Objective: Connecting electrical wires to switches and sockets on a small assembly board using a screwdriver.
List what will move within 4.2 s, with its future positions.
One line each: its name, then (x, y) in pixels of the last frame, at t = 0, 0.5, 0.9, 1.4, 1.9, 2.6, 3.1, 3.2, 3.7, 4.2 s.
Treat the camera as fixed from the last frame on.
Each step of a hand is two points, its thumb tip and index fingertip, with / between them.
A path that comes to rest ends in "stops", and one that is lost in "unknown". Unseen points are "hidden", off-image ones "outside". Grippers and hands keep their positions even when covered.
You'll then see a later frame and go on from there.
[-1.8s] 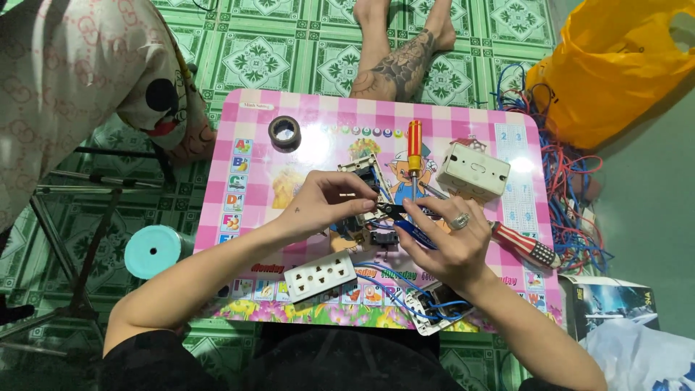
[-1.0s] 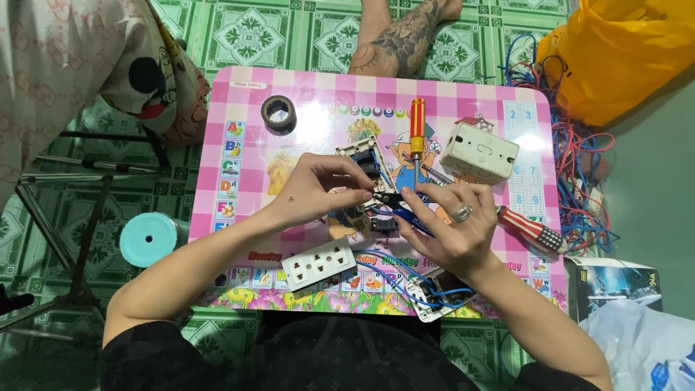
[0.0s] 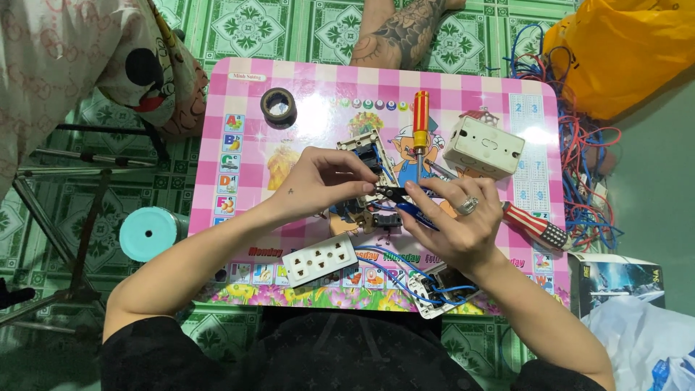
blue-handled cutting pliers: (410, 206) (411, 203) (411, 203) (413, 201) (414, 202) (423, 199) (429, 198) (433, 195) (422, 192) (416, 193)
open switch plate with blue wires: (367, 159) (367, 159) (367, 159) (367, 159) (367, 159) (373, 174) stops
left hand: (371, 190)/(374, 180) (374, 184)/(378, 176) (376, 182)/(380, 169) (372, 181)/(379, 164) (375, 183)/(380, 163) (361, 179)/(368, 163) (357, 182)/(377, 162) (363, 179)/(377, 155) (363, 171)/(376, 151) (370, 170)/(373, 159)
right hand: (401, 203)/(406, 182) (401, 201)/(409, 180) (402, 200)/(409, 182) (402, 198)/(409, 178) (406, 200)/(412, 178) (410, 197)/(414, 175) (415, 194)/(421, 172) (417, 190)/(424, 170) (413, 193)/(419, 175) (404, 194)/(409, 175)

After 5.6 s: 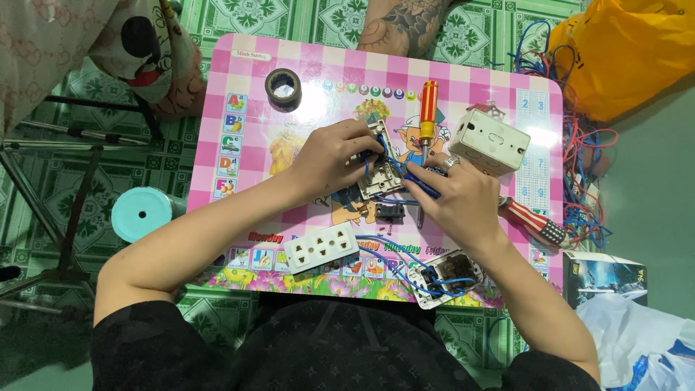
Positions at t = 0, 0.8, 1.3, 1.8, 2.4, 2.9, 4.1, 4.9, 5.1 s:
blue-handled cutting pliers: (418, 179) (414, 165) (422, 175) (430, 177) (432, 168) (438, 174) (431, 187) (449, 196) (449, 196)
red and yellow screwdriver: (427, 129) (427, 129) (427, 129) (427, 129) (427, 129) (427, 129) (427, 129) (426, 120) (429, 111)
left hand: (374, 155)/(377, 151) (373, 156)/(376, 152) (371, 155)/(375, 149) (375, 156)/(374, 150) (374, 156)/(375, 149) (376, 164)/(376, 149) (379, 160)/(374, 128) (377, 165)/(371, 133) (377, 167)/(370, 134)
right hand: (410, 180)/(411, 169) (412, 174)/(416, 170) (413, 175)/(415, 161) (416, 177)/(422, 162) (430, 180)/(439, 141) (432, 180)/(438, 144) (411, 177)/(435, 179) (427, 154)/(433, 162) (443, 143)/(446, 164)

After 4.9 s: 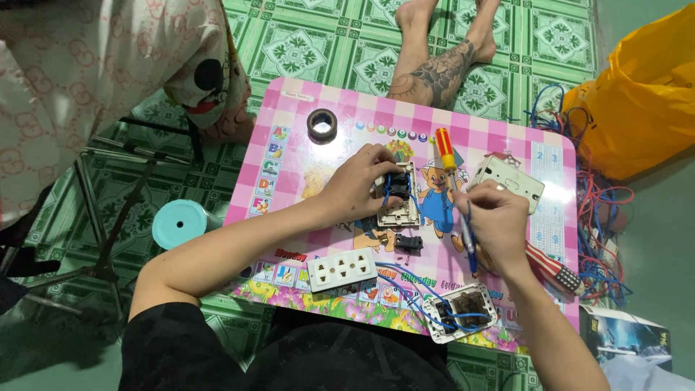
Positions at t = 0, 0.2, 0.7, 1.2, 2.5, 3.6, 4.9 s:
red and yellow screwdriver: (450, 164) (452, 157) (521, 160) (555, 205) (532, 200) (554, 196) (559, 215)
open switch plate with blue wires: (397, 195) (398, 196) (397, 194) (397, 198) (397, 190) (400, 190) (400, 176)
left hand: (401, 202)/(397, 172) (401, 203)/(396, 173) (401, 202)/(398, 172) (403, 204)/(402, 175) (377, 192)/(398, 163) (414, 220)/(419, 201) (425, 222)/(434, 215)
right hand: (449, 195)/(454, 203) (465, 186)/(467, 206) (474, 197)/(464, 197) (502, 192)/(479, 199) (499, 204)/(473, 205) (510, 200)/(492, 200) (505, 218)/(490, 218)

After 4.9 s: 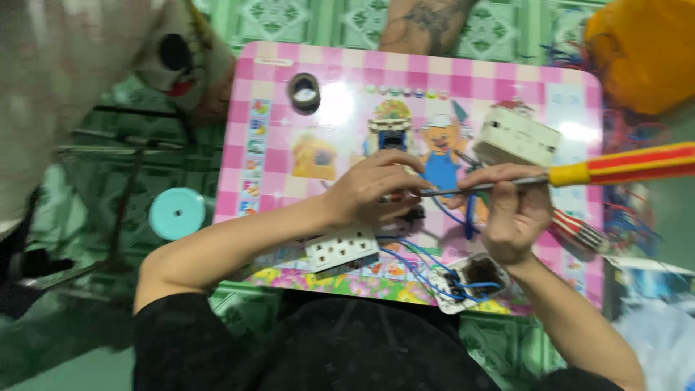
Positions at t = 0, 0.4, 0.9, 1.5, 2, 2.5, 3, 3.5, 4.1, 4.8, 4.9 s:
red and yellow screwdriver: (568, 175) (555, 170) (551, 176) (553, 166) (560, 157) (585, 153) (555, 160) (522, 168) (523, 157) (490, 164) (488, 159)
open switch plate with blue wires: (390, 139) (390, 139) (390, 139) (390, 139) (390, 139) (389, 158) (396, 161) (400, 169) (389, 149) (404, 163) (404, 163)
left hand: (420, 192)/(428, 184) (410, 202)/(415, 197) (414, 197)/(420, 188) (413, 193)/(423, 176) (416, 203)/(421, 173) (375, 161)/(393, 137) (399, 160)/(403, 149) (403, 168)/(408, 156) (393, 151)/(402, 126) (408, 162)/(421, 140) (408, 162)/(420, 141)
right hand: (506, 181)/(491, 182) (493, 177)/(490, 172) (487, 182)/(480, 176) (488, 174)/(483, 168) (498, 168)/(493, 163) (522, 154)/(512, 149) (500, 160)/(492, 154) (472, 164)/(465, 160) (472, 158)/(464, 154) (449, 162)/(445, 159) (447, 160)/(444, 157)

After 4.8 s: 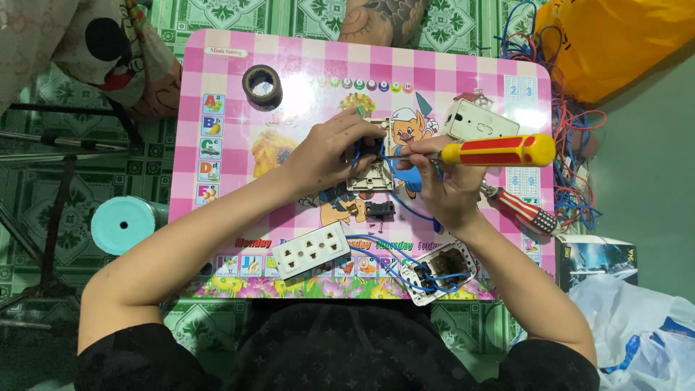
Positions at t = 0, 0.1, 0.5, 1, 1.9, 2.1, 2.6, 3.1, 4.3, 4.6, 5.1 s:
red and yellow screwdriver: (454, 154) (452, 150) (433, 110) (477, 107) (486, 113) (498, 111) (490, 122) (481, 146) (421, 75) (420, 86) (408, 111)
open switch plate with blue wires: (369, 156) (370, 156) (369, 155) (366, 145) (364, 144) (363, 141) (368, 142) (367, 143) (359, 143) (360, 146) (357, 140)
left hand: (374, 154)/(386, 132) (374, 155)/(384, 133) (374, 156)/(384, 133) (371, 142)/(379, 122) (371, 179)/(375, 130) (380, 174)/(379, 150) (385, 162)/(377, 157) (375, 152)/(374, 155) (364, 164)/(372, 121) (363, 156)/(371, 117) (363, 163)/(375, 119)
right hand: (414, 154)/(410, 151) (413, 152)/(409, 149) (394, 135)/(394, 133) (417, 124)/(414, 120) (425, 125)/(423, 123) (432, 124)/(429, 124) (424, 134)/(422, 133) (417, 150)/(418, 147) (371, 125)/(400, 63) (391, 104)/(393, 77) (406, 124)/(484, 22)

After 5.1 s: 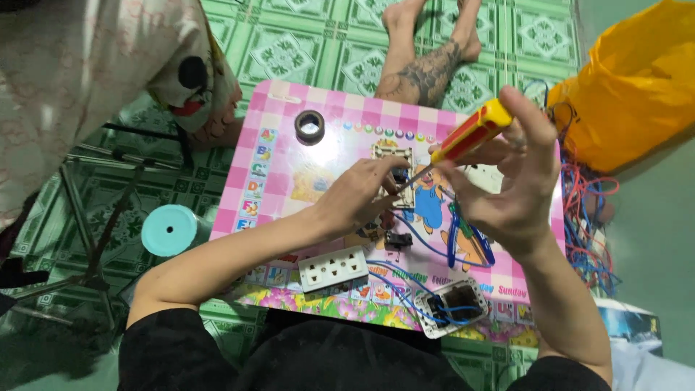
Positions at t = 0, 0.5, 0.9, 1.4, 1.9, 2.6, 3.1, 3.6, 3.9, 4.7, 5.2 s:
red and yellow screwdriver: (441, 155) (490, 145) (508, 131) (459, 139) (456, 141) (452, 145) (447, 148) (446, 156) (442, 162) stops
left hand: (392, 202)/(407, 164) (404, 207)/(407, 159) (393, 189)/(400, 164) (394, 180)/(393, 170) stops
right hand: (437, 168)/(505, 94) (500, 132)/(597, 83) (518, 118)/(601, 59) (458, 130)/(512, 74) (457, 131)/(510, 82) (449, 134)/(502, 89) (457, 138)/(489, 94) (476, 150)/(481, 107) (472, 150)/(472, 124) (463, 161)/(482, 143) (474, 153)/(480, 143)

